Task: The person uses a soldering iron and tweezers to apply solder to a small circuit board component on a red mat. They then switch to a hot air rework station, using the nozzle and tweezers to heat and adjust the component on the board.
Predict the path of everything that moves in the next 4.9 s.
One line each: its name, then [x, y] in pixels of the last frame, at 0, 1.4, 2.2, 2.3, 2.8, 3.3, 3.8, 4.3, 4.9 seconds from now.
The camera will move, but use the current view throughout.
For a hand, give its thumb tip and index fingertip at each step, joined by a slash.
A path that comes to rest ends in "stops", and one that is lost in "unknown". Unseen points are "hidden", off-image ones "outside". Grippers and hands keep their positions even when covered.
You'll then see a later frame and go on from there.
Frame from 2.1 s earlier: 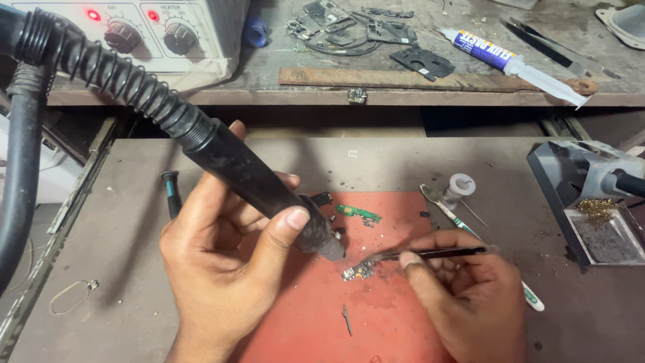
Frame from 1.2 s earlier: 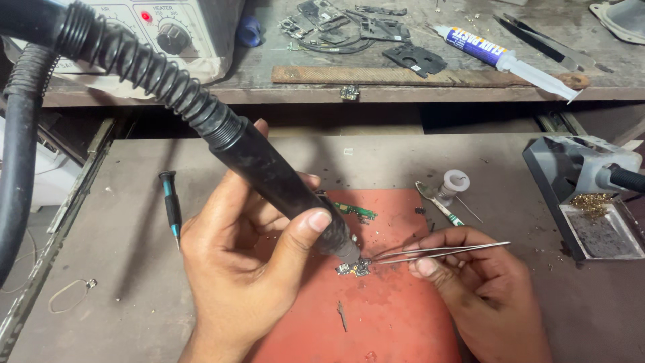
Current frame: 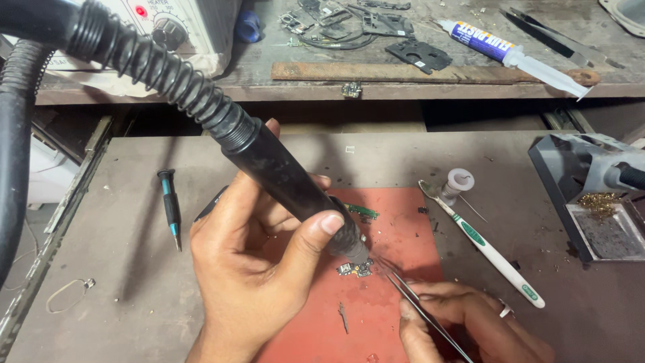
black hot air gun handpiece: [282, 176] [277, 179] [277, 178] [280, 180] [286, 180] [278, 176] [271, 173] [268, 172] [263, 174]
black and silver tweezers: [423, 313] [417, 317] [417, 316] [417, 315] [419, 314] [436, 309] [445, 268] [465, 267] [462, 254]
left hand: [333, 215]/[274, 132] [328, 213]/[266, 129] [329, 215]/[267, 129] [332, 216]/[270, 131] [338, 216]/[278, 133] [331, 211]/[269, 128] [325, 208]/[260, 123] [321, 208]/[255, 122] [320, 210]/[253, 122]
right hand: [413, 309]/[422, 310] [407, 312]/[415, 313] [407, 313]/[413, 313] [407, 314]/[413, 313] [409, 310]/[417, 308] [414, 297]/[422, 290] [426, 264]/[435, 255] [441, 262]/[448, 247] [440, 255]/[438, 239]

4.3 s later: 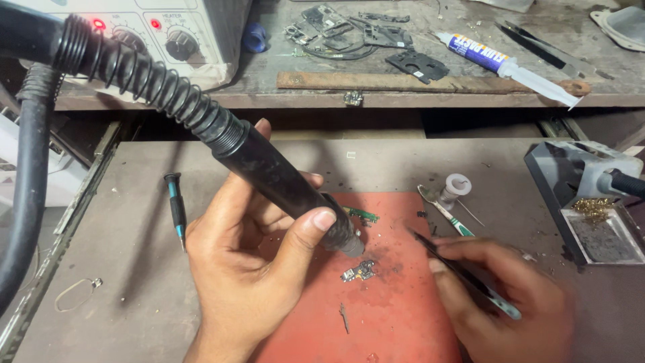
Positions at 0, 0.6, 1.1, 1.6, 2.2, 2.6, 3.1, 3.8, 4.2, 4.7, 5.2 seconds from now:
black hot air gun handpiece: [273, 178] [269, 181] [265, 178] [258, 176] [255, 176] [253, 177] [249, 176] [253, 175] stops
black and silver tweezers: [462, 272] [459, 259] [456, 246] [498, 214] [507, 208] [512, 208] [512, 208] [468, 213] [464, 243] [485, 235] [494, 237]
left hand: [324, 213]/[262, 131] [322, 215]/[260, 132] [320, 213]/[256, 130] [314, 209]/[246, 127] [311, 210]/[246, 128] [308, 212]/[245, 131] [306, 211]/[246, 136] [310, 211]/[249, 135] stops
right hand: [439, 267]/[445, 252] [438, 260]/[436, 245] [429, 253]/[422, 245] [475, 215]/[455, 224] [477, 207]/[442, 207] [483, 203]/[448, 191] [481, 202]/[446, 191] [445, 222]/[422, 204] [432, 238]/[416, 224] [452, 230]/[414, 214] [458, 230]/[422, 200]

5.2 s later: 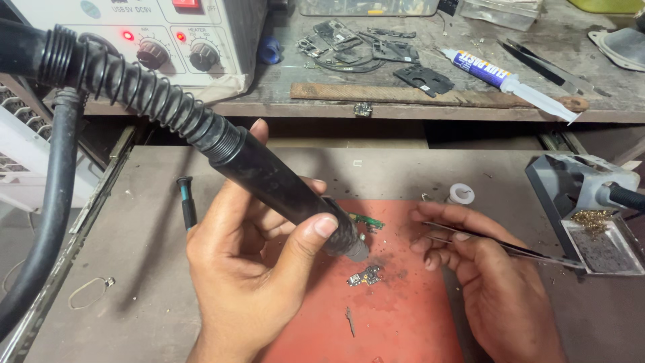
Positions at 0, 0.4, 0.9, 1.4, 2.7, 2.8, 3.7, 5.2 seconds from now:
black hot air gun handpiece: [272, 183] [272, 183] [272, 183] [280, 186] [280, 195] [275, 195] [279, 195] [285, 191]
black and silver tweezers: [501, 246] [504, 248] [511, 252] [484, 255] [427, 261] [423, 252] [412, 248] [424, 254]
right hand: [465, 239]/[430, 208] [465, 235]/[433, 204] [486, 240]/[434, 206] [445, 257]/[433, 237] [407, 276]/[412, 255] [406, 268]/[414, 244] [400, 263]/[403, 242] [414, 262]/[421, 249]

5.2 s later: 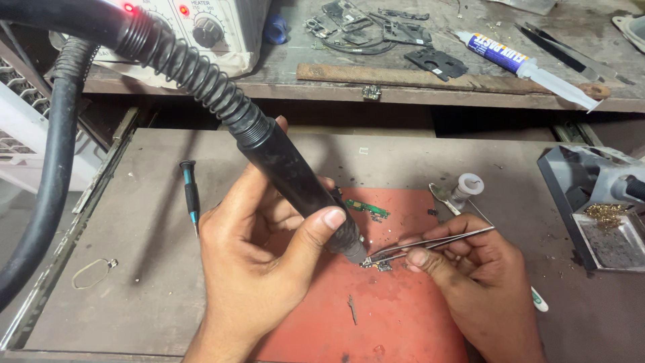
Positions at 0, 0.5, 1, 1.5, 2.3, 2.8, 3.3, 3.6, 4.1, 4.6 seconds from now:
black hot air gun handpiece: [291, 174] [293, 173] [299, 176] [291, 177] [279, 186] stops
left hand: [335, 212]/[283, 128] [337, 210]/[287, 127] [343, 211]/[292, 129] [337, 213]/[284, 131] [329, 217]/[283, 144] stops

